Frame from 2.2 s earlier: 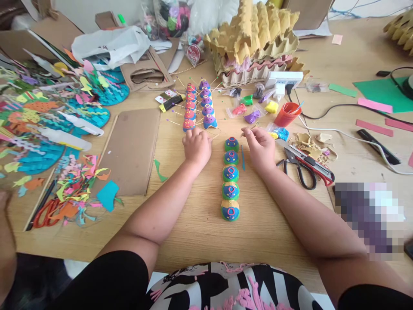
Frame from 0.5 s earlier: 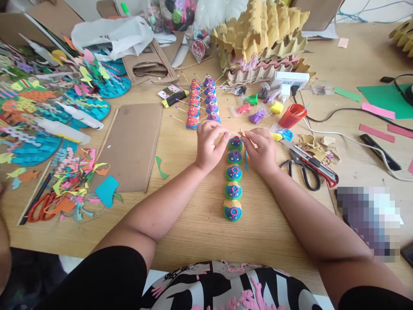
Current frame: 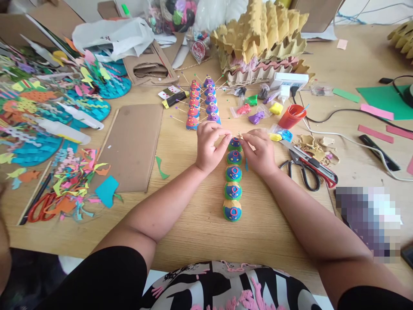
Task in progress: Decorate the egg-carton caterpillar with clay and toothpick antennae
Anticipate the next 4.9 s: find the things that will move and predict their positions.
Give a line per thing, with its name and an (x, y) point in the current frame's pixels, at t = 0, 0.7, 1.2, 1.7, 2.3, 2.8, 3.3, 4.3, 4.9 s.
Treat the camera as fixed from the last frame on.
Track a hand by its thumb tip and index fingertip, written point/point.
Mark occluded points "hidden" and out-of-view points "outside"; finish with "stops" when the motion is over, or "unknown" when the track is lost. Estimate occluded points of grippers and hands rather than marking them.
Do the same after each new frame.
bunch of wooden toothpicks: (239, 136) (254, 130) (251, 133) (250, 134) stops
left hand: (231, 135)/(230, 134) (240, 143)/(237, 139) (240, 143)/(237, 144) (239, 142)/(236, 143) (240, 143)/(235, 141) (235, 141)/(233, 142) (235, 141)/(233, 142) (234, 141)/(233, 140) (238, 141)/(238, 139)
right hand: (240, 140)/(236, 140) (251, 131)/(250, 140) (247, 135)/(247, 140) (246, 137)/(246, 140) (242, 140)/(244, 146) (239, 142)/(241, 149) stops

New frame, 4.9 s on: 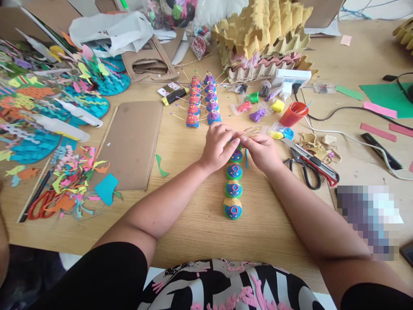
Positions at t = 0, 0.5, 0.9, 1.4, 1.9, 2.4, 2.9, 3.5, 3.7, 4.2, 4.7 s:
bunch of wooden toothpicks: (249, 133) (247, 134) (248, 133) (265, 125) (253, 136) (251, 139) (250, 141) (251, 141) (247, 141) stops
left hand: (239, 139)/(239, 137) (237, 139)/(239, 139) (236, 138)/(237, 142) (229, 130)/(231, 132) (232, 132)/(232, 134) (232, 133)/(232, 134) (233, 134)/(232, 134) (232, 133)/(232, 134) (232, 133)/(232, 134) (230, 131)/(229, 134) (227, 127)/(227, 135)
right hand: (241, 138)/(242, 146) (240, 138)/(242, 148) (246, 131)/(243, 137) (260, 121)/(260, 131) (254, 134)/(254, 137) (256, 138)/(256, 137) (255, 139)/(253, 143) (252, 146)/(251, 138) (257, 145)/(251, 139) (254, 139)/(249, 133) (249, 134)/(247, 132)

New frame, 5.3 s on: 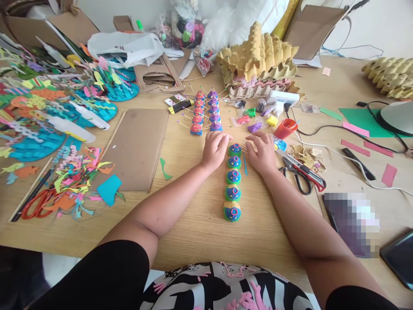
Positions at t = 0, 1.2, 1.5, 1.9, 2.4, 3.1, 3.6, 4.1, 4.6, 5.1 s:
small clear bag of dark gray clay: (261, 106) (261, 106) (261, 106) (259, 101) (255, 95) (256, 113) (242, 103) (249, 102) stops
small clear bag of black clay: (240, 103) (240, 103) (240, 103) (240, 103) (240, 103) (240, 103) (240, 103) (244, 117) (249, 138) (242, 142)
left hand: (228, 135)/(232, 140) (232, 140)/(232, 142) stops
right hand: (247, 143)/(245, 139) (270, 95)/(272, 100) (261, 109)/(261, 105) (258, 117)/(258, 115) (249, 98)/(253, 95) (257, 113)/(259, 105) (246, 102)/(245, 99) unknown

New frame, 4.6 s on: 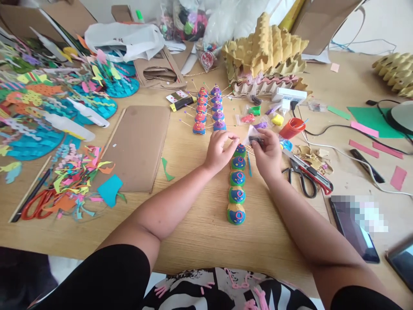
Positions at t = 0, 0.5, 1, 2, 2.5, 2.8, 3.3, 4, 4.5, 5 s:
left hand: (238, 139)/(238, 141) (240, 141)/(237, 144) (239, 143)/(239, 144) (242, 145)/(239, 144) (242, 147)/(241, 147) (242, 147)/(241, 147) (238, 143)/(236, 145) (243, 150)/(245, 142) (241, 143)/(238, 143) (239, 144)/(241, 143)
right hand: (252, 142)/(256, 130) (254, 141)/(252, 135) (256, 143)/(251, 141) (244, 150)/(245, 147) (246, 149)/(244, 150) (246, 150)/(246, 150) (247, 150)/(246, 151) (246, 150)/(244, 150) (252, 144)/(253, 136) (257, 141)/(251, 136)

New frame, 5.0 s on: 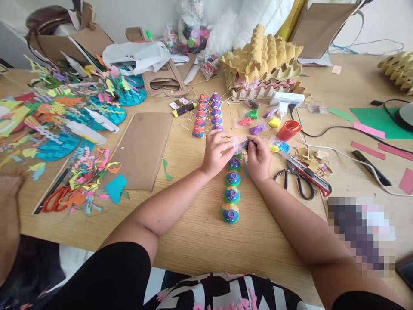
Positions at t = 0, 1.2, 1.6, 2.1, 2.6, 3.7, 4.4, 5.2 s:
small clear bag of black clay: (241, 145) (241, 151) stops
left hand: (234, 146)/(236, 145) (239, 152)/(238, 147) (236, 149)/(234, 145) (240, 152)/(240, 147) (240, 152)/(238, 149) (238, 150)/(237, 149) (236, 146)/(236, 146) (238, 150)/(236, 149)
right hand: (250, 143)/(245, 138) (245, 148)/(245, 146) (239, 153)/(242, 142) (241, 151)/(242, 151) stops

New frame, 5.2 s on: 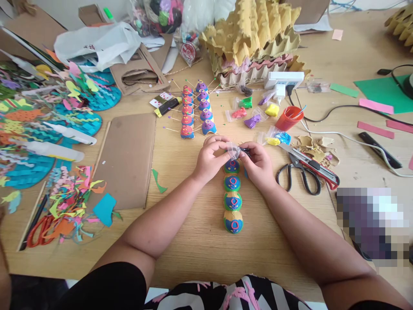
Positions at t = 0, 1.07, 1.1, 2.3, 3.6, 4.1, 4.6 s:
small clear bag of black clay: (237, 152) (239, 150) (240, 149) (241, 149) (240, 153) (244, 151) (247, 145)
left hand: (234, 150)/(231, 149) (236, 153)/(237, 148) (236, 153)/(237, 148) (232, 148)/(234, 147) (237, 153)/(237, 154) (238, 153)/(238, 153) (219, 138)/(222, 136)
right hand: (238, 153)/(238, 149) (237, 154)/(239, 149) (236, 154)/(239, 150) (242, 154)/(243, 144) (243, 154)/(244, 149) (241, 151)/(247, 149) (249, 144)/(251, 139)

